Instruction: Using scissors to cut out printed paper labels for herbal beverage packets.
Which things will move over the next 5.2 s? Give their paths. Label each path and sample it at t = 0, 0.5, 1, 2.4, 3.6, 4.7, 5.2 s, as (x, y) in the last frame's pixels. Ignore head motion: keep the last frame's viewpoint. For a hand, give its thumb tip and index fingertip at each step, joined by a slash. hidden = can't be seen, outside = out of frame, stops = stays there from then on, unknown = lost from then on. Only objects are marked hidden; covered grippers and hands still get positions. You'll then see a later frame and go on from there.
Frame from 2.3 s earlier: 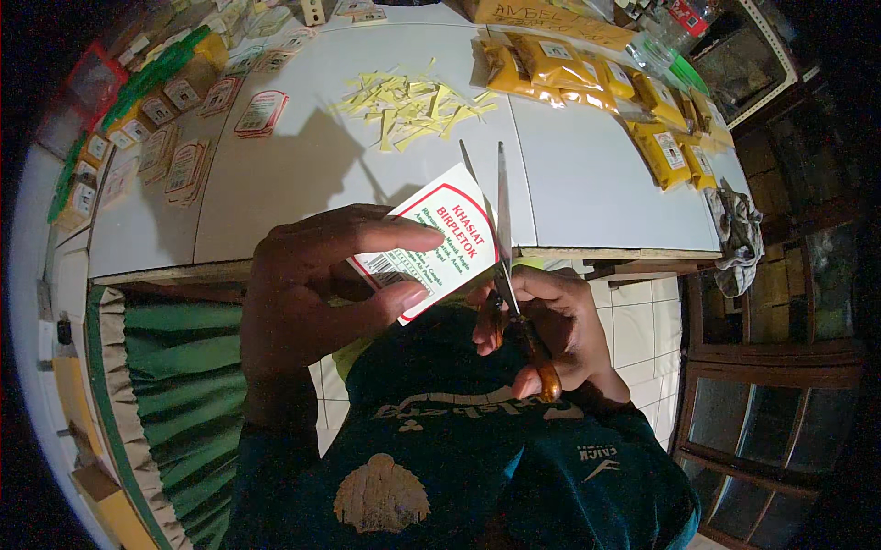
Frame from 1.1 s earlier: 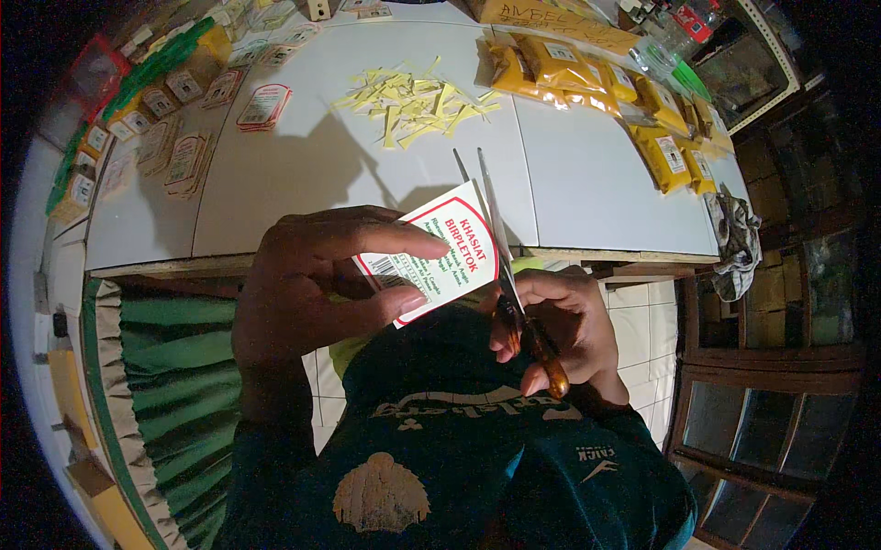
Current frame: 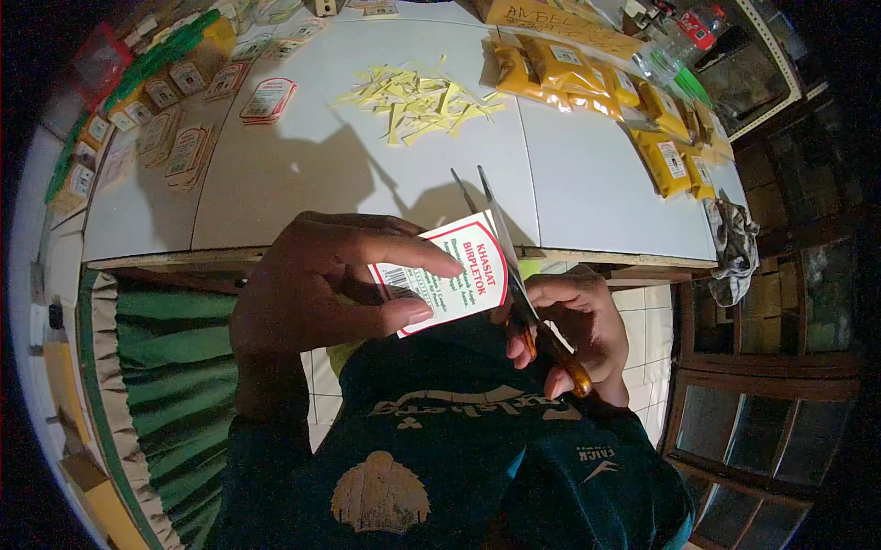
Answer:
red-bordered white paper label: (443, 272) (444, 279) (443, 287) (416, 149) (354, 96) (411, 146) (427, 156)
amber-handled scissors: (520, 296) (522, 298) (519, 300) (488, 165) (473, 126) (509, 228) (495, 259)
left hand: (415, 313)/(440, 265) (416, 319)/(444, 274) (416, 330)/(447, 281) (391, 166)/(416, 144) (352, 110)/(348, 92) (403, 197)/(405, 156) (415, 208)/(426, 162)
right hand: (540, 409)/(501, 312) (534, 397)/(507, 302) (538, 399)/(508, 318) (494, 228)/(490, 204) (487, 143)/(461, 155) (475, 305)/(476, 238) (469, 356)/(464, 256)

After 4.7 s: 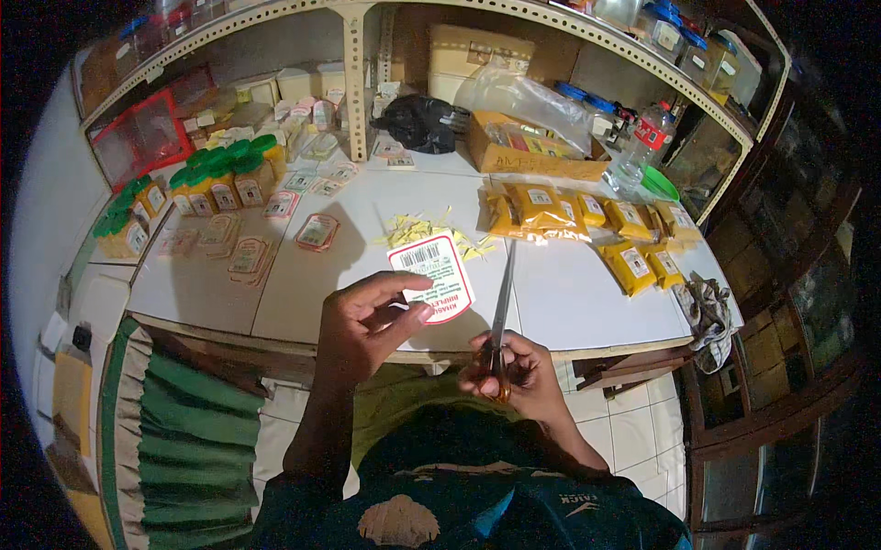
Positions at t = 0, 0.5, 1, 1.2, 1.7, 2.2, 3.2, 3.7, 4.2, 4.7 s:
red-bordered white paper label: (431, 279) (441, 286) (448, 297) (450, 297) (451, 297) (452, 297) (453, 307) (459, 311) (461, 314) (464, 319)
amber-handled scissors: (497, 334) (487, 354) (492, 354) (493, 353) (493, 351) (493, 351) (492, 355) (497, 355) stops
left hand: (426, 312)/(427, 285) (433, 318)/(440, 290) (437, 331)/(448, 301) (437, 330)/(448, 301) (439, 328)/(449, 299) (440, 329)/(449, 300) (442, 339)/(452, 311) (444, 345)/(456, 315) (447, 350)/(459, 318) (449, 355)/(462, 325)
right hand: (474, 389)/(474, 343) (471, 422)/(466, 354) (478, 430)/(471, 360) (478, 430)/(470, 359) (477, 426)/(468, 357) (478, 427)/(469, 357) (477, 427)/(469, 365) stops

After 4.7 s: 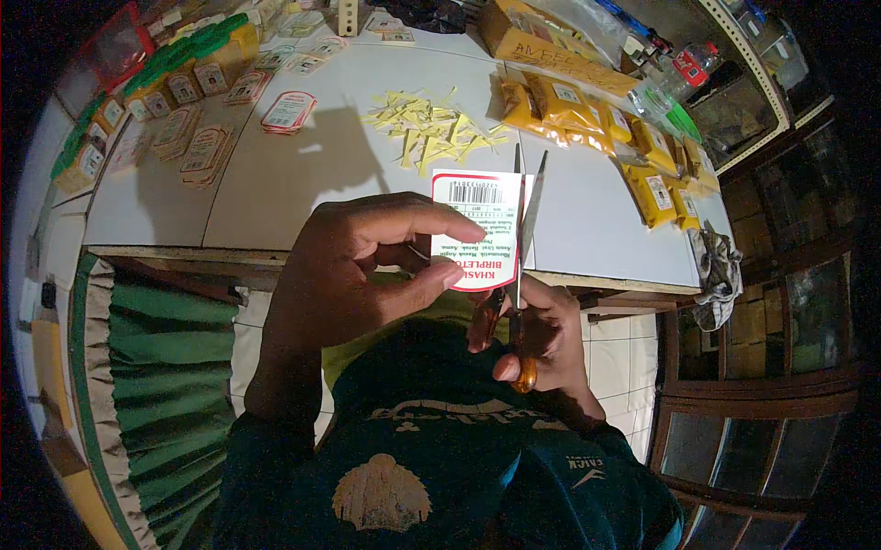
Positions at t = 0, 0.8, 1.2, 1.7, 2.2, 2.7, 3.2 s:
red-bordered white paper label: (476, 230) (480, 239) (483, 246) (456, 200) (404, 155) (407, 166) (403, 165)
amber-handled scissors: (515, 279) (521, 277) (527, 278) (497, 239) (476, 179) stops
left hand: (451, 279)/(473, 239) (453, 286)/(475, 249) (454, 292)/(475, 256) (436, 239)/(453, 200) (396, 182)/(401, 159) (397, 191)/(400, 169) (397, 188)/(400, 168)
right hand: (480, 379)/(475, 296) (487, 380)/(479, 290) (486, 375)/(482, 290) (471, 307)/(469, 249) (467, 216)/(447, 205) (461, 222)/(451, 206) (460, 228)/(451, 209)

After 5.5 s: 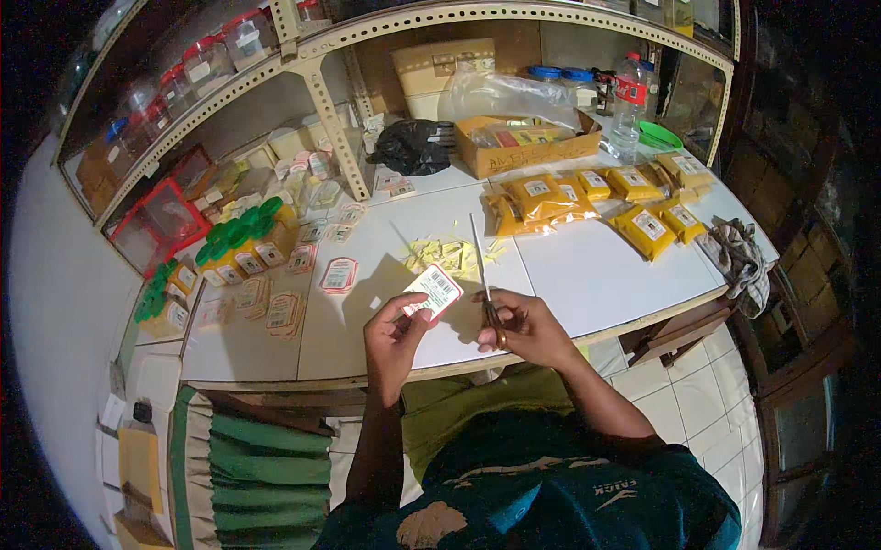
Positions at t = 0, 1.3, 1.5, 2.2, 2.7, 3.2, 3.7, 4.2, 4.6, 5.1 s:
red-bordered white paper label: (431, 293) (447, 313) (451, 316) (453, 313) (451, 313) (455, 317) (458, 318) (462, 320) (459, 318) (446, 304)
amber-handled scissors: (486, 291) (516, 353) (517, 350) (518, 350) (517, 347) (516, 348) (518, 348) (520, 347) (517, 345) (500, 329)
left hand: (427, 312)/(423, 296) (445, 338)/(443, 319) (447, 338)/(447, 319) (451, 340)/(452, 319) (448, 337)/(448, 317) (454, 343)/(450, 321) (455, 344)/(454, 323) (458, 346)/(458, 325) (456, 344)/(455, 323) (445, 325)/(446, 305)
right hand: (480, 339)/(473, 302) (509, 431)/(501, 370) (511, 430)/(499, 365) (512, 430)/(501, 364) (509, 429)/(503, 374) (510, 430)/(504, 377) (507, 426)/(505, 376) (508, 425)/(504, 375) (506, 422)/(503, 375) (493, 386)/(501, 360)

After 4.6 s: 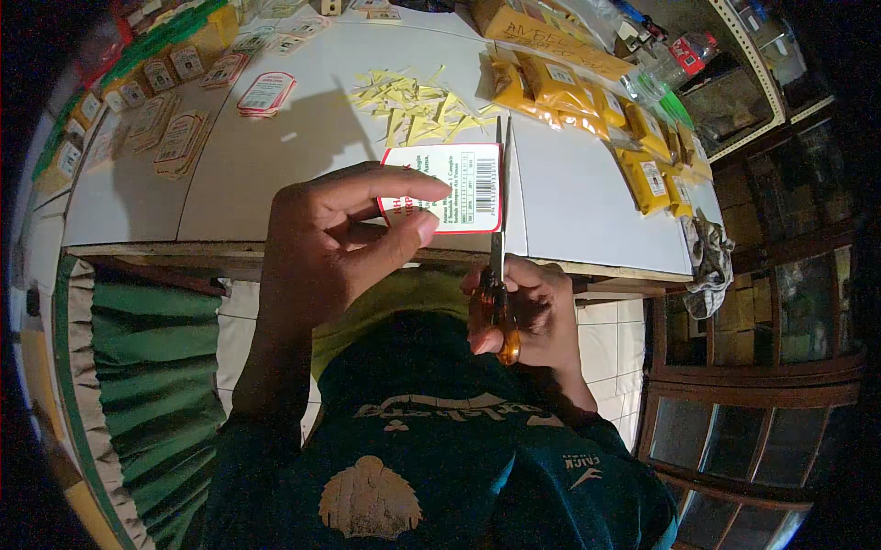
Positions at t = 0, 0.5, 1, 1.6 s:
red-bordered white paper label: (440, 187) (420, 160) (372, 131) (365, 135)
amber-handled scissors: (498, 250) (477, 218) (455, 157) (462, 137)
left hand: (425, 226)/(430, 192) (410, 190)/(418, 162) (360, 151)/(363, 137) (350, 155)/(349, 142)
right hand: (460, 352)/(465, 284) (447, 294)/(463, 260) (432, 217)/(450, 185) (439, 200)/(480, 99)

